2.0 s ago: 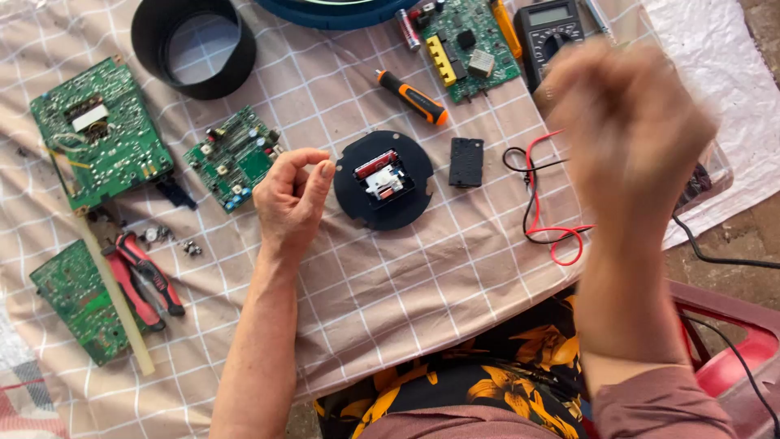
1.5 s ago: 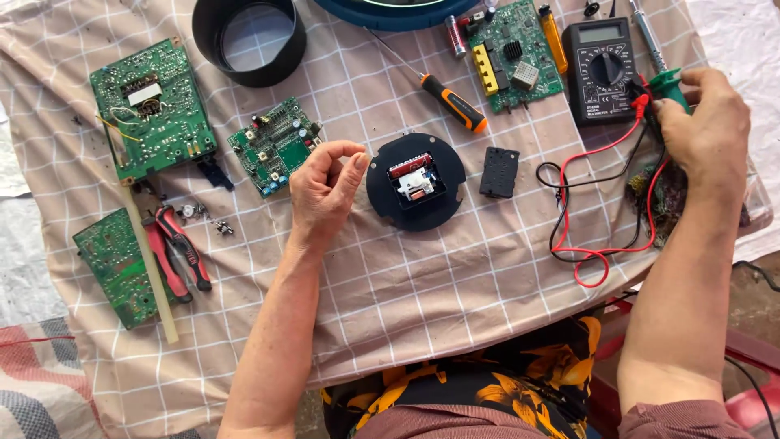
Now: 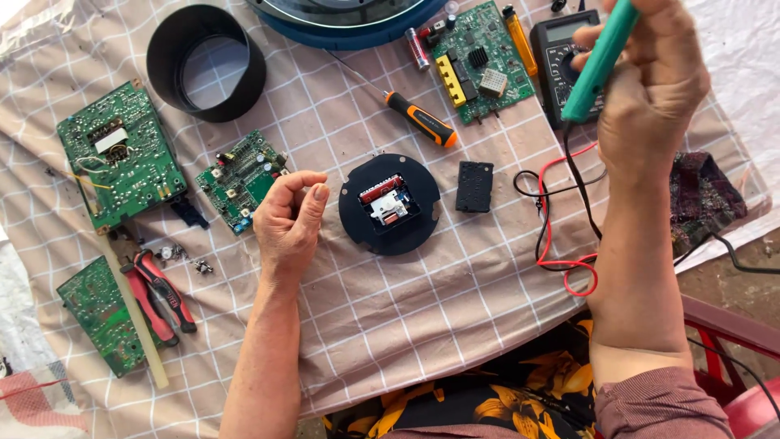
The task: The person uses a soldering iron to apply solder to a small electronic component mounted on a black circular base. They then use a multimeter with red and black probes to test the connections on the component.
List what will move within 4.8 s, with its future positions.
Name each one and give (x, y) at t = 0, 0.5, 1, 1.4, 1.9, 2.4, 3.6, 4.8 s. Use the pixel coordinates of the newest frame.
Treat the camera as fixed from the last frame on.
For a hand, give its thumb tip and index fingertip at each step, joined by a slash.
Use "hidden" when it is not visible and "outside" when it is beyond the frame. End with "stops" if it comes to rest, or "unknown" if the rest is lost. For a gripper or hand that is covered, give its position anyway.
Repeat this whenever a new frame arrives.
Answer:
green-handled soldering iron: (612, 37) (665, 50) outside outside (774, 35) outside hidden (710, 47)
right hand: (619, 66)/outside (645, 17)/(668, 23) outside/(759, 26) outside/(748, 33) outside/(755, 28) (733, 6)/(744, 27) outside (724, 21)/(682, 42)

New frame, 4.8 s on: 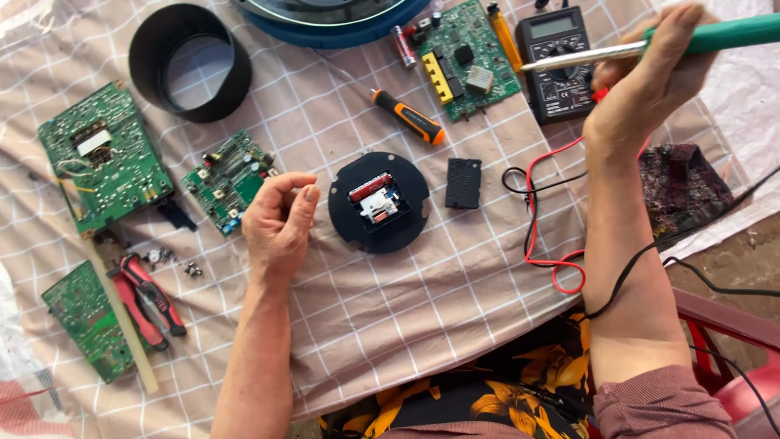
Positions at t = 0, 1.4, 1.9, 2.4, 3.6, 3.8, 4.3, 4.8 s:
green-handled soldering iron: (682, 41) (606, 58) (526, 137) (500, 164) (492, 164) (534, 138) (622, 62) (615, 66)
right hand: (695, 15)/(657, 37) (625, 35)/(592, 75) (545, 120)/(526, 107) (511, 152)/(492, 134) (492, 157)/(480, 140) (549, 119)/(519, 114) (642, 41)/(625, 50) (630, 38)/(622, 43)

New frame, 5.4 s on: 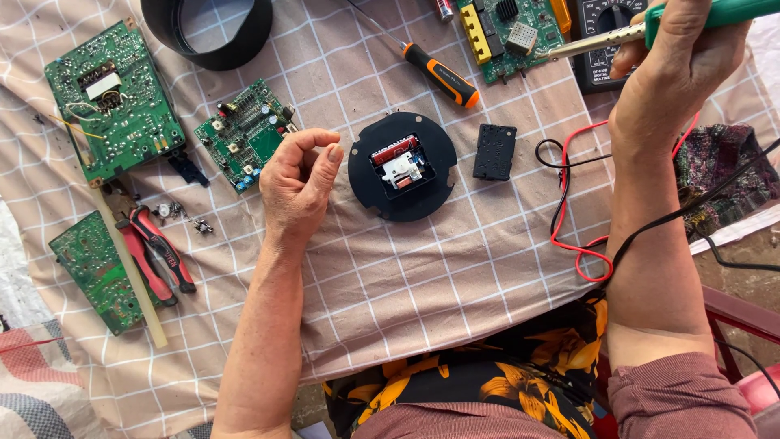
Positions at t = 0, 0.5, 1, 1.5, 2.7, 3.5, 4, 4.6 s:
green-handled soldering iron: (670, 23) (665, 24) (664, 27) (556, 103) (537, 108) (558, 95) (756, 9) (692, 11)
right hand: outside outside/(675, 10) outside/(660, 30) (566, 86)/(542, 77) (529, 99)/(513, 92) (546, 86)/(526, 80) outside outside

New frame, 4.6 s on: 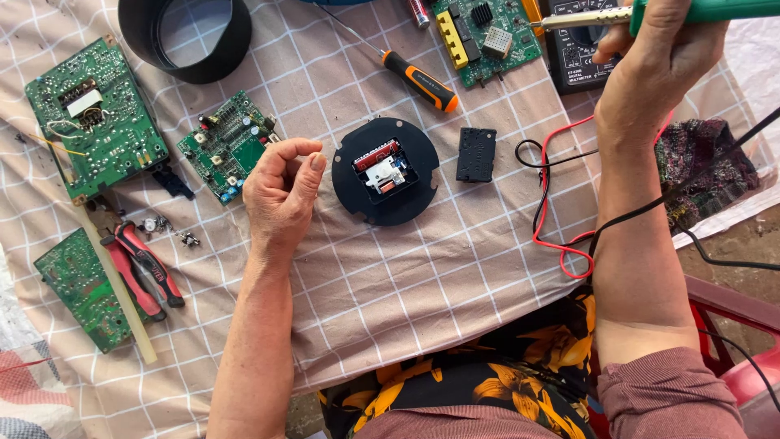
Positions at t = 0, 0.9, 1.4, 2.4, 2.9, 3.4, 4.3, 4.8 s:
green-handled soldering iron: (658, 12) (644, 15) (627, 21) (624, 41) (519, 111) (509, 111) (520, 103) (511, 111)
right hand: outside outside outside/(616, 43) (649, 26)/(612, 43) (524, 93)/(503, 90) (510, 95)/(494, 94) (524, 81)/(504, 86) (512, 92)/(496, 93)

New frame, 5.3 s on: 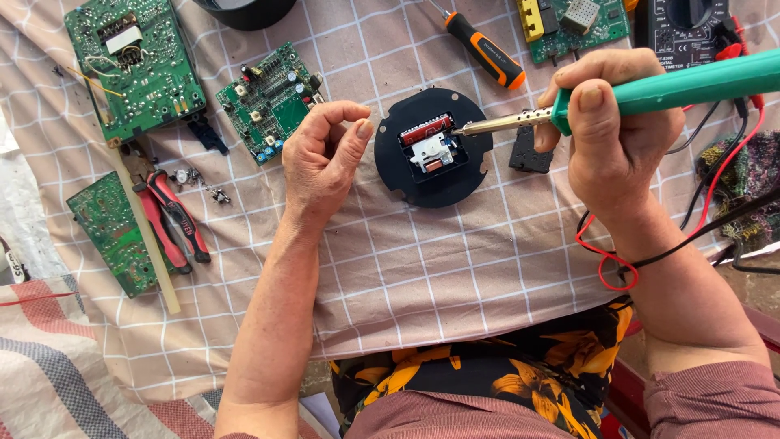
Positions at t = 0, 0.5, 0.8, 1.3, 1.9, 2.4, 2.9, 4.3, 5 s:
green-handled soldering iron: (591, 106) (594, 103) (605, 103) outside outside outside (742, 1) (605, 109) (601, 105)
right hand: (593, 87)/(571, 80) (591, 82)/(569, 79) (611, 83)/(583, 75) outside outside outside outside/(734, 14) (620, 92)/(582, 85) (613, 85)/(578, 82)

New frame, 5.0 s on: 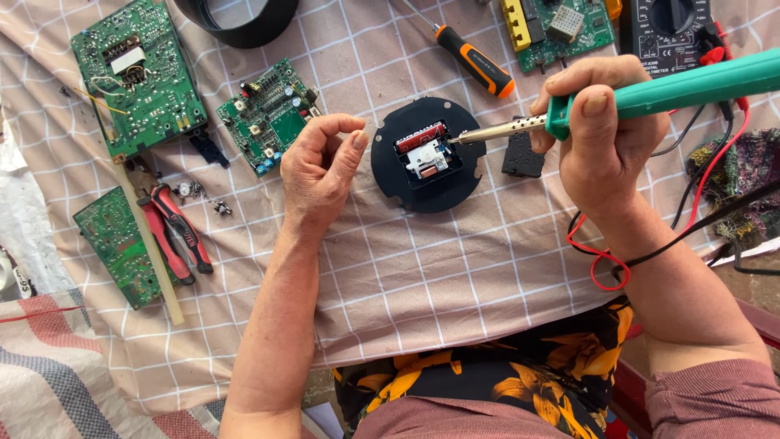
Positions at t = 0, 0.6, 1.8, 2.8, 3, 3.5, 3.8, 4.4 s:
green-handled soldering iron: (585, 110) (755, 33) (711, 6) (660, 74) (611, 95) (595, 98) (595, 96) (590, 91)
right hand: (595, 91)/(563, 88) outside/(746, 24) outside (704, 40)/(635, 53) (639, 61)/(586, 73) (605, 72)/(567, 78) (603, 70)/(566, 75) (596, 67)/(567, 73)

